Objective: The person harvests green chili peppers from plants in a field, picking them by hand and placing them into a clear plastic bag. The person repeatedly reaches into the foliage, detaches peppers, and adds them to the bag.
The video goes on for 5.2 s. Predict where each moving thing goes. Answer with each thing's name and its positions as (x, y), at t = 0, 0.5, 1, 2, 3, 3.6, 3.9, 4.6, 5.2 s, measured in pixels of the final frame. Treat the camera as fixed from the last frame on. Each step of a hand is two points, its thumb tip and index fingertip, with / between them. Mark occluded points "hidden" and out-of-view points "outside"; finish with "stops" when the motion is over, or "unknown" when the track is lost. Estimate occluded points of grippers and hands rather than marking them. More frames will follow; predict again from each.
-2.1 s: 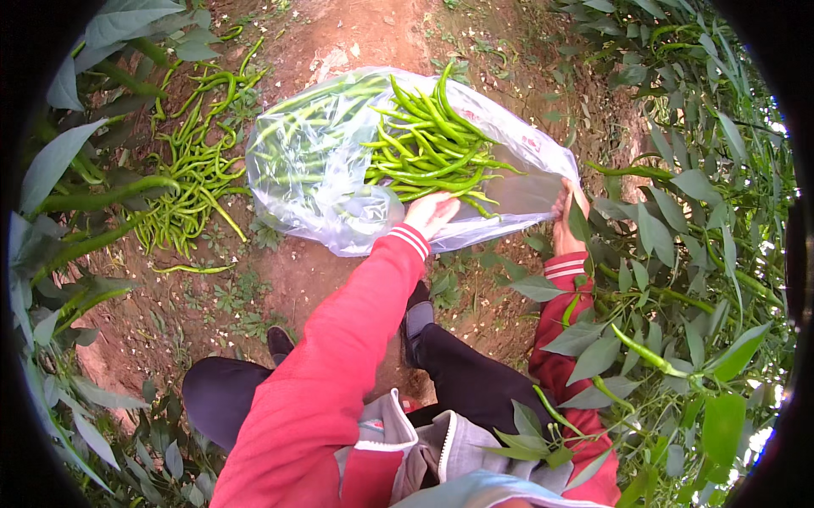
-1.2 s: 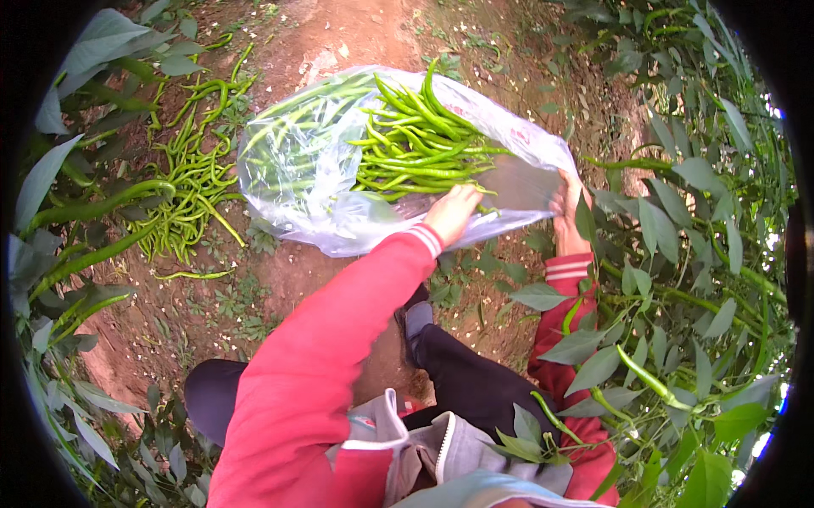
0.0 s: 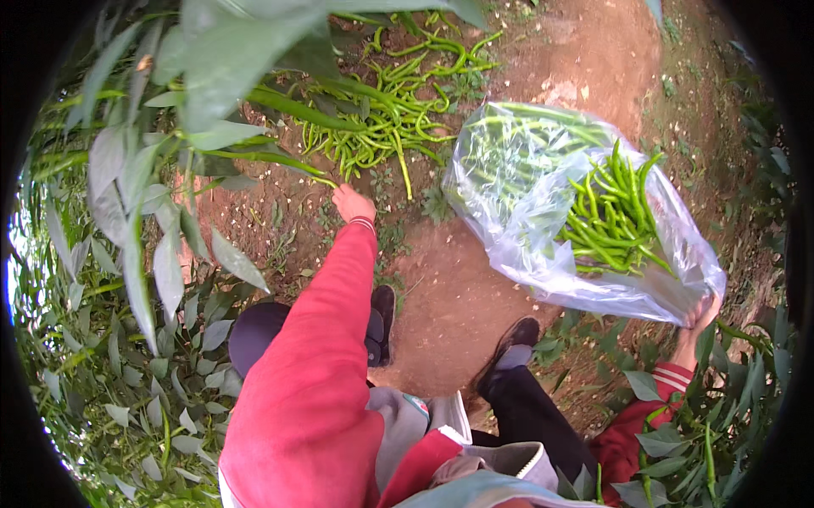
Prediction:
clear plastic bag of green chilies: (575, 213) (574, 217) (573, 223) (567, 229) hidden (554, 227) (558, 222) (572, 218) (567, 228)
small bunch of long green chilies: (324, 182) (357, 208) hidden hidden (343, 154) (323, 129) (315, 121) (354, 145) (295, 141)
left hand: (359, 199)/(348, 188) (366, 170)/(358, 160) (360, 99)/(360, 74) (294, 147)/(291, 142) (362, 134)/(374, 124) (293, 68)/(307, 74) (297, 63)/(306, 68) (338, 191)/(354, 182) (283, 96)/(276, 103)
right hand: (719, 291)/(706, 295) (711, 294)/(700, 304) (707, 314)/(699, 318) (699, 336)/(703, 326) unknown

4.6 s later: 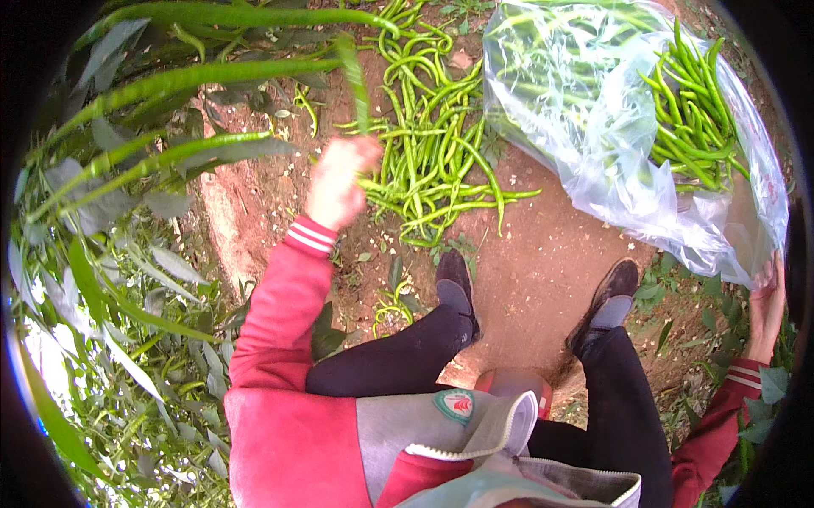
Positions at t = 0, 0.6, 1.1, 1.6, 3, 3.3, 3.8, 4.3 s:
clear plastic bag of green chilies: (639, 130) (635, 141) (632, 148) (633, 151) (666, 124) stops
small bunch of long green chilies: (357, 102) (306, 125) (312, 105) (307, 98) (361, 218) (505, 446) (585, 251) (471, 130)
left hand: (357, 162)/(372, 144) (272, 86)/(269, 95) (274, 76)/(275, 71) (268, 70)/(278, 72) (358, 155)/(379, 180) outside (445, 101)/(461, 106) (464, 191)/(454, 183)
right hand: (775, 269)/(773, 250) (779, 287)/(777, 270) (781, 298)/(778, 281) (780, 298)/(776, 282) (659, 338)/(652, 305) (520, 504)/(517, 410) (583, 290)/(539, 237) (479, 185)/(495, 138)

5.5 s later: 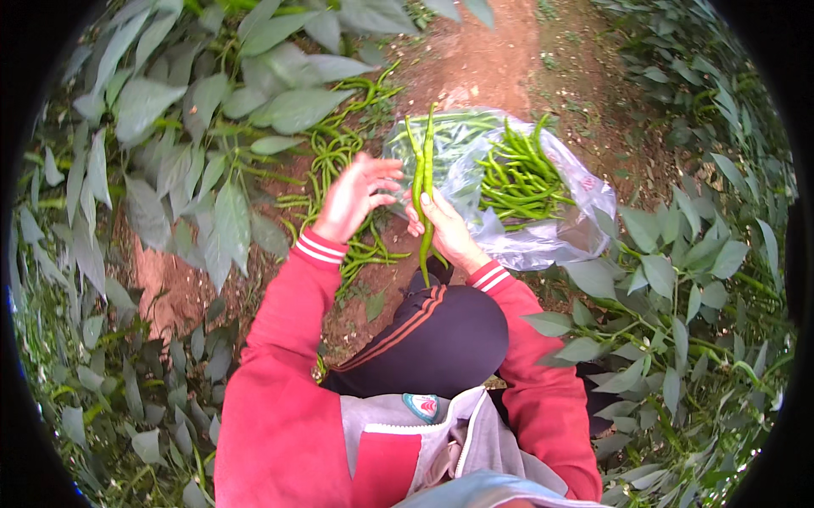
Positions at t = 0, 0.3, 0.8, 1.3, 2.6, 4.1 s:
small bunch of long green chilies: (424, 188) (446, 200) (543, 206) (541, 195) hidden hidden
left hand: (367, 158)/(398, 166) (461, 175)/(462, 174) (544, 207)/(545, 203) (536, 187)/(546, 165) (521, 201)/(542, 174) (548, 171)/(550, 163)
right hand: (421, 197)/(407, 198) (458, 204)/(455, 193) (598, 206)/(612, 205) (615, 178)/(630, 160) (580, 207)/(621, 184) (555, 249)/(559, 270)

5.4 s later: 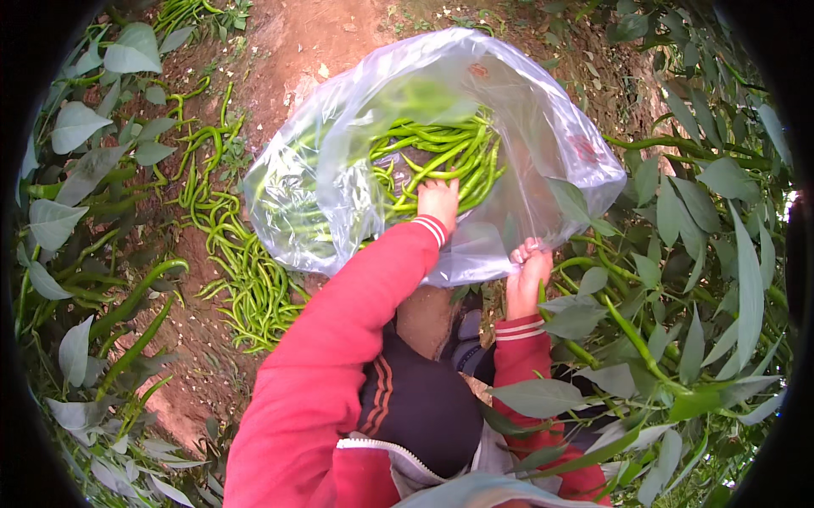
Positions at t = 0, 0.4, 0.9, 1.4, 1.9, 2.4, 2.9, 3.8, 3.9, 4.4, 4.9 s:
clear plastic bag of green chilies: (432, 163) (429, 156) (429, 157) (422, 160) (419, 174) (415, 175) (399, 171) (394, 180) (390, 183) (388, 200) (388, 200)
left hand: (446, 216)/(450, 174) (460, 182)/(457, 183) (478, 169)/(477, 163) (383, 260)/(373, 231) (364, 269)/(293, 251) (300, 233)/(315, 223) (293, 227)/(283, 221) (362, 208)/(373, 201) (366, 219)/(376, 206) (257, 309)/(248, 307) (256, 322)/(266, 322)
right hand: (525, 246)/(535, 243) (523, 245)/(533, 240) (530, 238)/(539, 236) (467, 242)/(465, 238) (461, 278)/(464, 270) (475, 295)/(479, 263) (472, 293)/(479, 289) (411, 69)/(386, 73) (410, 28)/(393, 28) (485, 266)/(477, 253) (499, 382)/(498, 376)

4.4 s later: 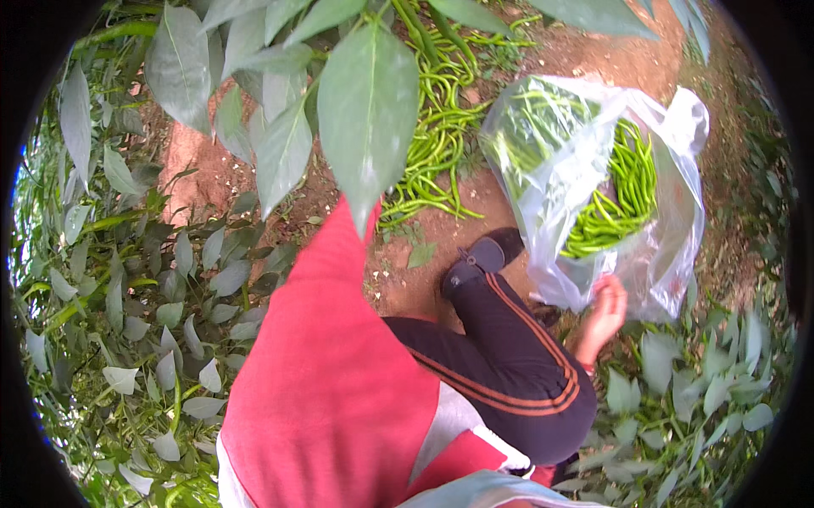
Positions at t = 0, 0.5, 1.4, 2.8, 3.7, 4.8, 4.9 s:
handful of green chilies: hidden hidden hidden (345, 155) (356, 167) (600, 204) (601, 201)
left hand: (382, 160)/(374, 152) (376, 168)/(381, 176) (434, 199)/(441, 186) (335, 148)/(344, 135) (373, 164)/(365, 163) (616, 212)/(614, 208) (615, 202)/(611, 198)
right hand: (608, 288)/(609, 277) (516, 386)/(519, 380) (530, 462)/(530, 463) (536, 462)/(531, 462) (533, 464)/(531, 462) (524, 460)/(522, 459) (524, 460)/(522, 459)

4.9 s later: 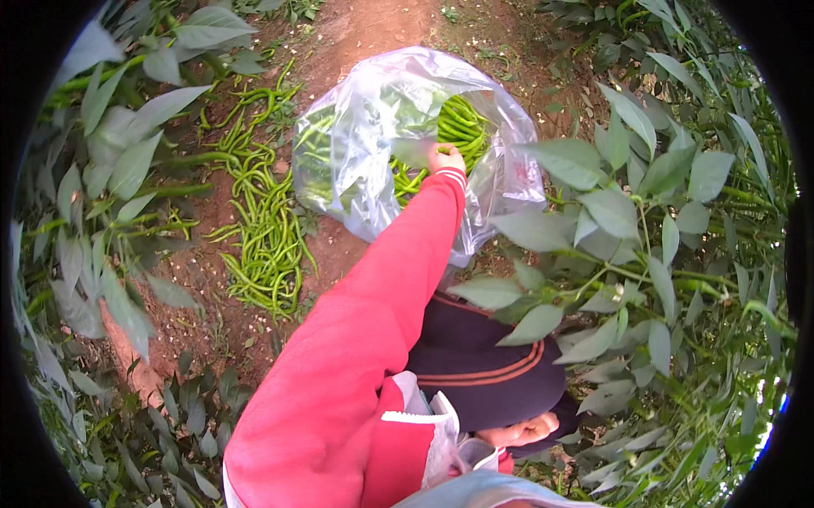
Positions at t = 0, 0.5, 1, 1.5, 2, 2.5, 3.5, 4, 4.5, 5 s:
handful of green chilies: (439, 157) (460, 126) (450, 130) (454, 123) hidden hidden hidden hidden hidden hidden
leafy chili plant branch: hidden hidden hidden hidden hidden (713, 425) hidden (787, 270) (776, 321) (767, 309)
left hand: (455, 147)/(449, 147) (469, 142)/(469, 113) (443, 138)/(442, 131) (499, 181)/(507, 182) (464, 190)/(480, 186) (549, 471)/(574, 463) (761, 277)/(779, 282) (762, 282)/(770, 295) (746, 323)/(744, 333) (738, 315)/(735, 324)
right hand: (523, 413)/(522, 413) (528, 412)/(528, 413) (526, 412)/(526, 413) (520, 405)/(521, 406) (526, 417)/(530, 418) (534, 455)/(540, 457) (601, 417)/(614, 412) (627, 394)/(639, 385) (676, 293)/(685, 281) (672, 291)/(684, 284)

